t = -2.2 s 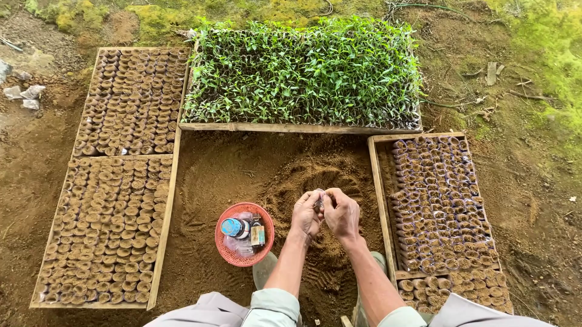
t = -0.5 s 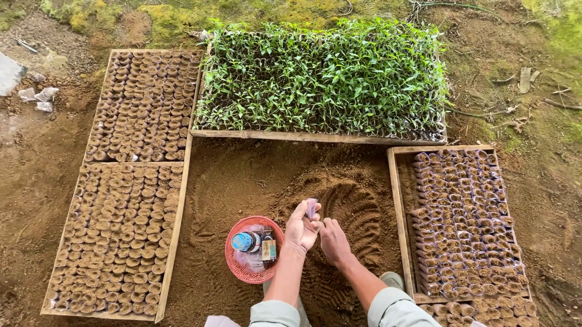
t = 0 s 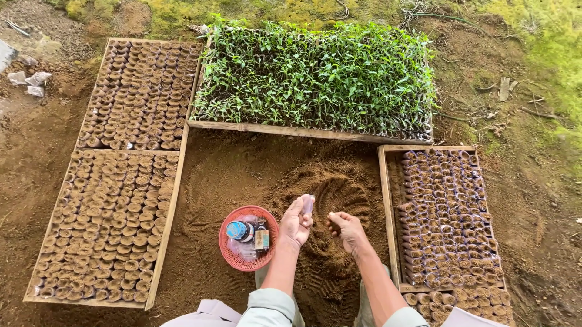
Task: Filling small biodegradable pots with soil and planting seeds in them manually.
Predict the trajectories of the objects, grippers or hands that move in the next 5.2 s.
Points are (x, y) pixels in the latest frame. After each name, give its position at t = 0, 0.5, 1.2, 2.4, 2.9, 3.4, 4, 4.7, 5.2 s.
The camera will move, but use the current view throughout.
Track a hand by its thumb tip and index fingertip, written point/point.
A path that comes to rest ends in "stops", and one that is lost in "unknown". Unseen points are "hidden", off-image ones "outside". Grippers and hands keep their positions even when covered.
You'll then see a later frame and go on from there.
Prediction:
small translucent seedling pot: (308, 205) (312, 207) (312, 208) (312, 204) (312, 205) (314, 206) (327, 203) stops
left hand: (299, 198)/(304, 196) (304, 201)/(308, 201) (301, 202)/(307, 203) (302, 201)/(306, 203) (303, 201)/(306, 205) (305, 201)/(308, 206) (324, 208)/(321, 203) (325, 209)/(326, 213) (325, 210)/(327, 213)
right hand: (330, 213)/(329, 216) (317, 207)/(321, 211) (326, 207)/(325, 209) (327, 203)/(318, 202) (327, 200)/(317, 199) (320, 204)/(319, 202) (330, 201)/(329, 204) (331, 206)/(333, 206) (337, 210)/(332, 207)

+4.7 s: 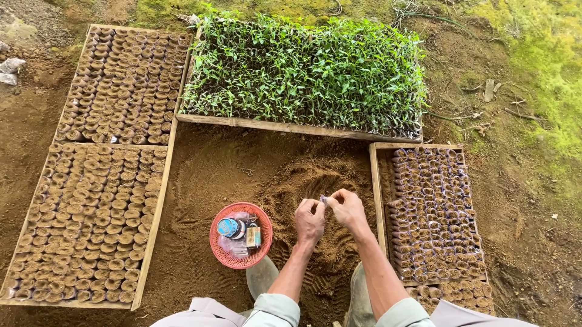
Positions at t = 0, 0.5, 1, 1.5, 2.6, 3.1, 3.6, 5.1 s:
small translucent seedling pot: (324, 200) (325, 202) (323, 211) (319, 212) (307, 199) (317, 197) (318, 200) (307, 200)
left hand: (322, 205)/(323, 210) (322, 207)/(323, 210) (310, 208)/(313, 213) (311, 205)/(316, 201) (298, 189)/(303, 185) (307, 189)/(313, 184) (307, 192)/(313, 186) (293, 190)/(304, 185)
right hand: (327, 202)/(329, 203) (333, 207)/(329, 204) (328, 209)/(325, 204) (332, 210)/(328, 207) (316, 231)/(316, 225) (330, 195)/(328, 189) (330, 199)/(323, 194) (320, 236)/(318, 233)

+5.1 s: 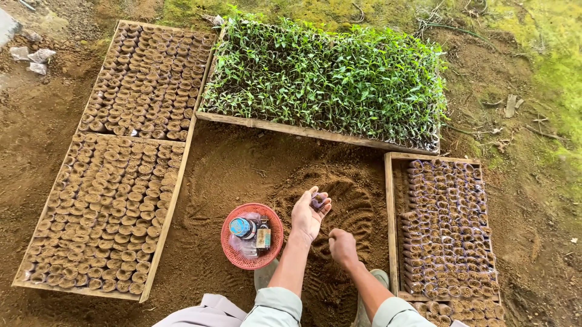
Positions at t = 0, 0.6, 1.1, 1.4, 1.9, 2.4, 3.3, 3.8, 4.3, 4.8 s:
right hand: (326, 240)/(325, 236) (337, 199)/(336, 192) (337, 202)/(330, 196) (337, 204)/(326, 199) (330, 203)/(328, 201) (326, 209)/(324, 204) (320, 242)/(319, 236) (340, 214)/(339, 208) (333, 201)/(325, 196) (331, 200)/(321, 200)

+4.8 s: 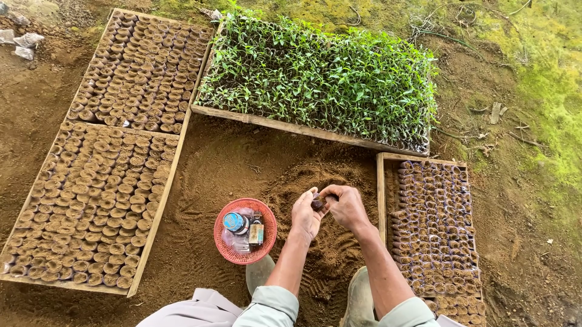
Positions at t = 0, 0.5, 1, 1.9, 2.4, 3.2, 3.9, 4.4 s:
right hand: (327, 198)/(317, 198) (326, 201)/(317, 200) (327, 202)/(320, 196) (324, 190)/(324, 186) (320, 204)/(316, 199) (331, 227)/(331, 222) (334, 192)/(330, 189) (335, 195)/(329, 189)

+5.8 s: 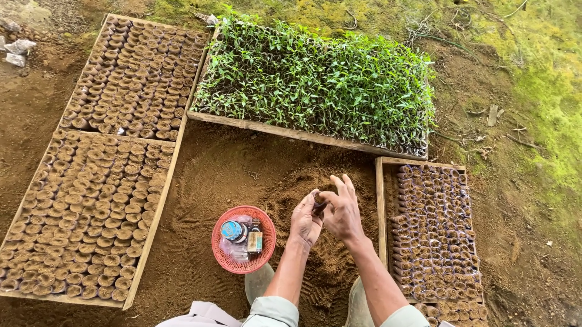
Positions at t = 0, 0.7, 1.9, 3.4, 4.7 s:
small translucent seedling pot: (319, 203) (311, 203) (322, 205) (325, 209) (331, 217)
left hand: (309, 195)/(314, 190) (301, 195)/(307, 191) (312, 197)/(317, 193) (316, 198)/(325, 197) (321, 207)/(330, 206)
right hand: (329, 205)/(322, 197) (328, 202)/(331, 195) (340, 206)/(337, 201) (329, 202)/(334, 192) (348, 208)/(344, 205)

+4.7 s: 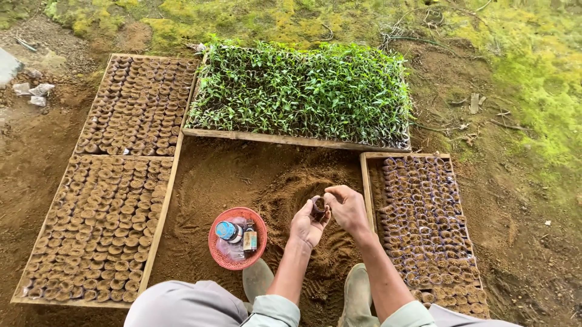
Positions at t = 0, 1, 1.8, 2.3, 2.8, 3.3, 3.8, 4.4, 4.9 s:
small translucent seedling pot: (318, 208) (318, 214) (314, 219) (320, 224) (331, 222) (372, 201) (367, 203) (364, 203) hidden
left hand: (308, 199)/(316, 198) (306, 205)/(312, 198) (304, 209)/(311, 204) (315, 213)/(324, 210) (332, 209)/(339, 209) (341, 203)/(336, 196) (362, 207)/(365, 197) (360, 209)/(364, 197) (313, 223)/(312, 217)
right hand: (326, 195)/(323, 193) (318, 209)/(322, 200) (309, 210)/(314, 203) (327, 219)/(322, 216) (340, 214)/(333, 213) (376, 200)/(372, 198) (372, 202)/(369, 202) (371, 201)/(368, 200) (327, 229)/(324, 227)

